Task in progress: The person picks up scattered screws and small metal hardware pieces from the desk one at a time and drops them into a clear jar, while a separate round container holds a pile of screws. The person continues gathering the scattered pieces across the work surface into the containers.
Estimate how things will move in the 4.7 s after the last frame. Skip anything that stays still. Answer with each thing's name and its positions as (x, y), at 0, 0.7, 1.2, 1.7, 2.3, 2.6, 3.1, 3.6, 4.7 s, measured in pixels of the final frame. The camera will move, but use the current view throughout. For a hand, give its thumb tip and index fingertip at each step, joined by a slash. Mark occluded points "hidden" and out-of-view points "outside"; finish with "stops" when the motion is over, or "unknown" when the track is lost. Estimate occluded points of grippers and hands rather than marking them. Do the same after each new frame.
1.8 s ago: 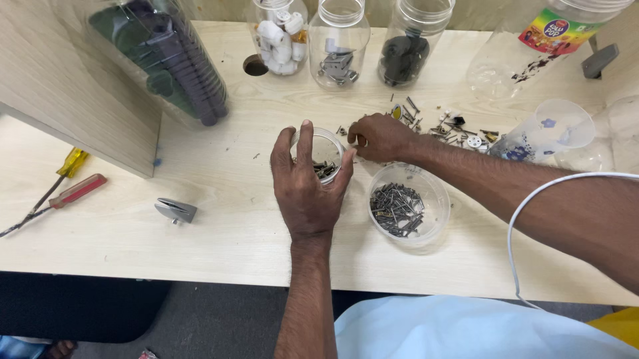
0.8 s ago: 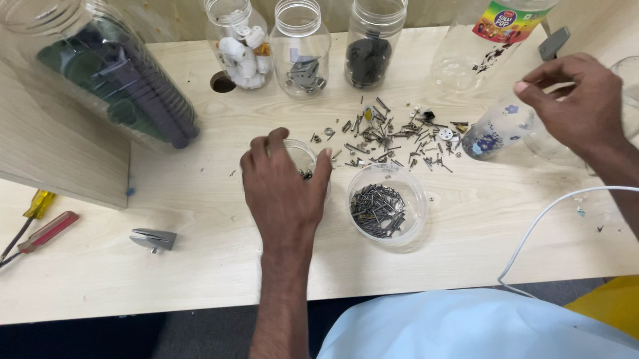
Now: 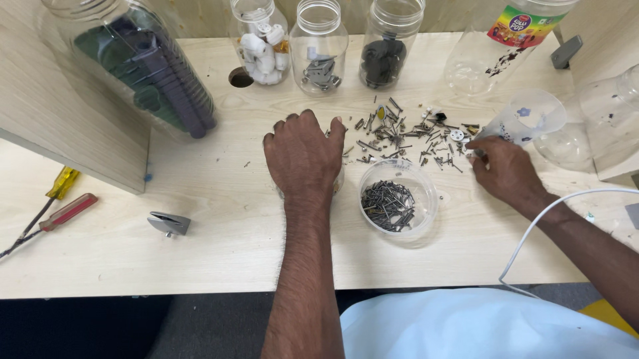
left hand: (338, 122)/(316, 143) (338, 121)/(313, 145) (337, 121)/(314, 144) (338, 119)/(314, 141) (320, 92)/(312, 119) (302, 96)/(295, 107) (316, 107)/(305, 121) (324, 113)/(312, 123) (311, 92)/(316, 135)
right hand: (472, 161)/(470, 150) (502, 135)/(503, 126) (526, 104)/(530, 100) (441, 159)/(440, 153) (438, 134)/(440, 131) (372, 108)/(370, 100) (394, 124)/(392, 116) (427, 154)/(425, 150) (343, 131)/(340, 123)

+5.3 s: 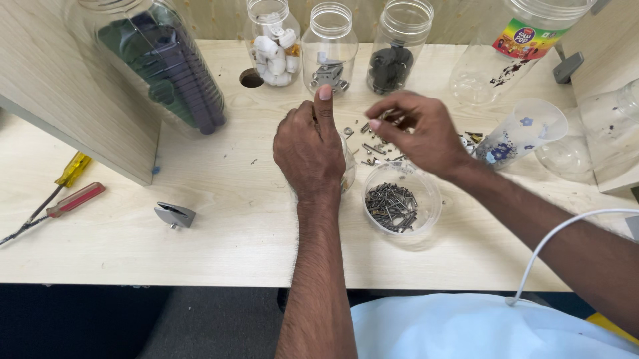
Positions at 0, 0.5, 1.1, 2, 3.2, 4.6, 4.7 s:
small clear jar of hardware: (323, 162) (323, 162) (323, 162) (321, 162) (313, 156) (294, 158) (295, 159)
yellow and gray round fitting: (389, 118) (389, 118) (389, 118) hidden (353, 71) hidden hidden
left hand: (327, 90)/(328, 136) (327, 90)/(329, 134) (326, 90)/(329, 133) (323, 92)/(329, 135) (314, 81)/(321, 119) (306, 88)/(309, 117) (320, 96)/(307, 112)
right hand: (375, 127)/(372, 117) (443, 164)/(447, 158) (431, 153)/(438, 153) (362, 129)/(363, 125) (368, 97)/(364, 87) (344, 145)/(344, 138) (341, 146)/(347, 141)

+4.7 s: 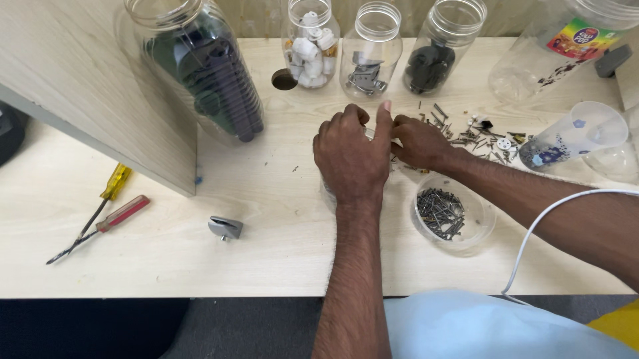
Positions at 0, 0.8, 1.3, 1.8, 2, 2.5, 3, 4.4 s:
small clear jar of hardware: (354, 170) (356, 165) (365, 163) (371, 161) (370, 161) (368, 159) stops
left hand: (385, 104)/(365, 120) (366, 131)/(368, 128) (374, 112)/(366, 124) (379, 107)/(368, 122) (377, 107)/(368, 123) stops
right hand: (385, 148)/(389, 142) (388, 151)/(391, 143) (563, 96)/(567, 86) (606, 107)/(611, 103) (553, 129)/(552, 119) (515, 161)/(506, 155) (510, 168)/(513, 164) (484, 142)/(483, 123)

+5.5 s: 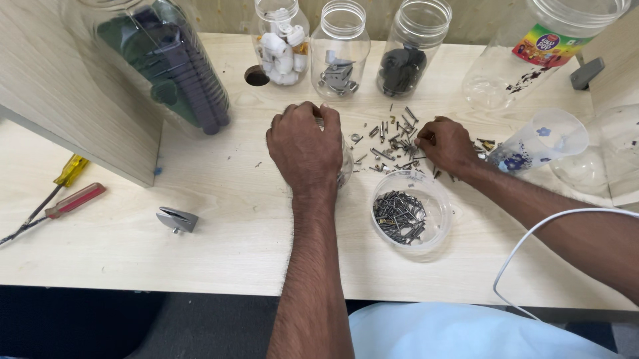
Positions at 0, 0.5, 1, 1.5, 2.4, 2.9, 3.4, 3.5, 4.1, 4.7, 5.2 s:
right hand: (417, 142)/(422, 142) (430, 125)/(435, 123) (617, 83)/(623, 81) (551, 108)/(557, 102) (445, 152)/(449, 147) (531, 112)/(537, 107) (582, 123)/(590, 114) (551, 123)/(557, 113) (440, 159)/(440, 153) (461, 148)/(463, 141) (593, 100)/(594, 97)

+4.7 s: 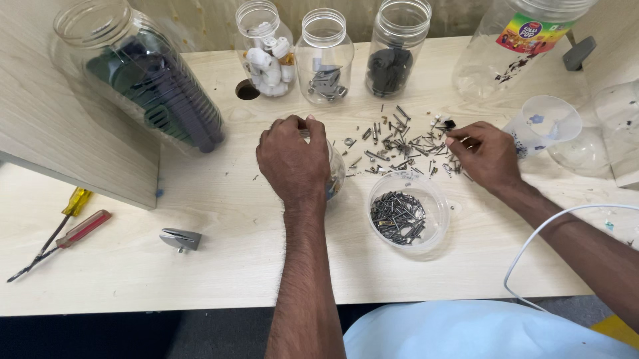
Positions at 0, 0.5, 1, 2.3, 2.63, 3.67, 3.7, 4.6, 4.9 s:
right hand: (450, 142)/(451, 136) (572, 85)/(573, 82) (602, 85)/(607, 81) (451, 150)/(453, 147) (480, 120)/(484, 115) (463, 141)/(467, 127) (457, 143)/(461, 129) (428, 145)/(437, 142) (433, 144)/(435, 140)

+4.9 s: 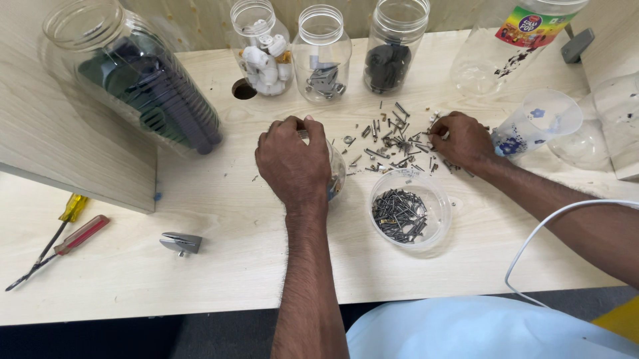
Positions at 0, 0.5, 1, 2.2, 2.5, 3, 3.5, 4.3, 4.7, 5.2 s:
slim metal pin: hidden (467, 107) (566, 88) (583, 90) (477, 95) (343, 138) hidden hidden hidden hidden
left hand: (308, 120)/(304, 131) (308, 119)/(306, 133) (324, 135)/(307, 125) (354, 172)/(307, 135) (356, 176)/(291, 139) (350, 177)/(287, 142) (345, 175)/(280, 144) stops
right hand: (433, 140)/(436, 136) (467, 111)/(475, 107) (560, 97)/(567, 84) (582, 100)/(593, 89) (482, 105)/(488, 88) (356, 149)/(353, 134) (414, 164)/(414, 156) (408, 162)/(408, 157) (404, 168)/(405, 161) (408, 148)/(408, 144)

